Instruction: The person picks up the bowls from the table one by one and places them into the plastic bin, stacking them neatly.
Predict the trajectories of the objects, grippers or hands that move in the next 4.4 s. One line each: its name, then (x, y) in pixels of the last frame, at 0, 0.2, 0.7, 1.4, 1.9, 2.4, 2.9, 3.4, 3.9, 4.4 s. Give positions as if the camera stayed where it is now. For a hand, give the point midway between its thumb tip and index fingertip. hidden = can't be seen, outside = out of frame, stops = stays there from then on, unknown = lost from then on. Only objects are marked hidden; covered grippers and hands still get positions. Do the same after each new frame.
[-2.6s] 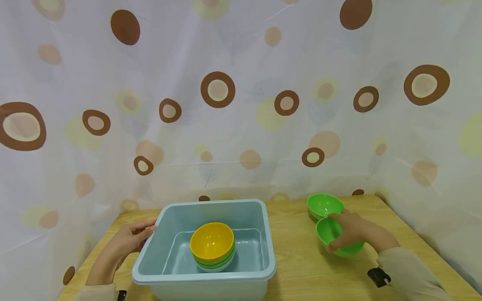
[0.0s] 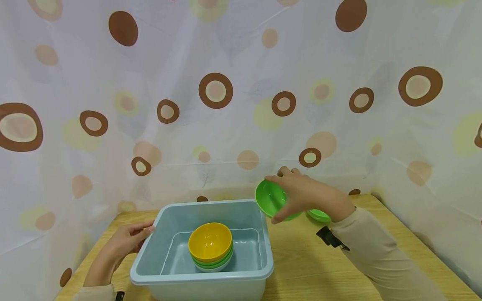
green plastic bowl: (278, 201) (274, 199) (258, 198) (229, 205) (216, 212) (212, 217) (210, 224) (208, 229) (208, 231) (210, 236)
right hand: (272, 198) (269, 197) (255, 197) (226, 203) (213, 211) (208, 216) (206, 221) (204, 226) (204, 228) (206, 231)

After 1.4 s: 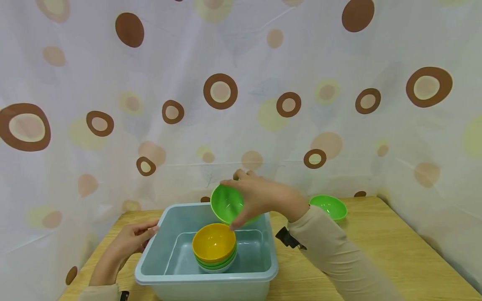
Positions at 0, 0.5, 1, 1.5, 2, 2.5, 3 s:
green plastic bowl: (233, 206) (221, 213) (217, 217) (214, 224) (212, 229) (212, 232) (214, 237)
right hand: (231, 204) (218, 212) (213, 216) (210, 222) (208, 227) (208, 228) (210, 232)

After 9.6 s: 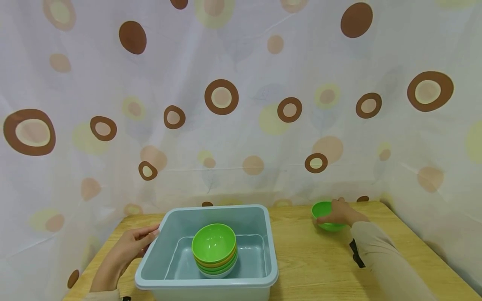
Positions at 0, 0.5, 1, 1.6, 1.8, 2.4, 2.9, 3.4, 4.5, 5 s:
green plastic bowl: (331, 216) (333, 218) (330, 216) (322, 208) (317, 206) (302, 198) (286, 194) (272, 191) (230, 196) (214, 206)
right hand: (326, 211) (329, 213) (326, 212) (318, 204) (313, 201) (300, 193) (286, 189) (272, 187) (234, 190) (219, 202)

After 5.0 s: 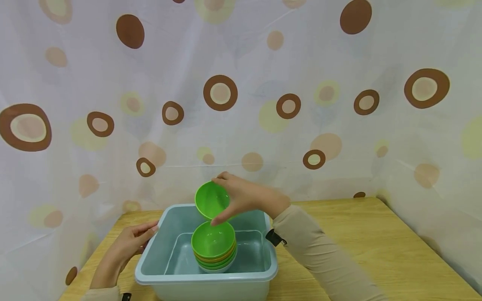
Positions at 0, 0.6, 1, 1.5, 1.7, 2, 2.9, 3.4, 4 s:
green plastic bowl: (215, 201) (205, 212) (203, 217) (205, 223) (208, 227) (210, 230) (212, 237) stops
right hand: (219, 198) (209, 209) (206, 214) (206, 219) (207, 222) (208, 227) (210, 234) (211, 235) (207, 229)

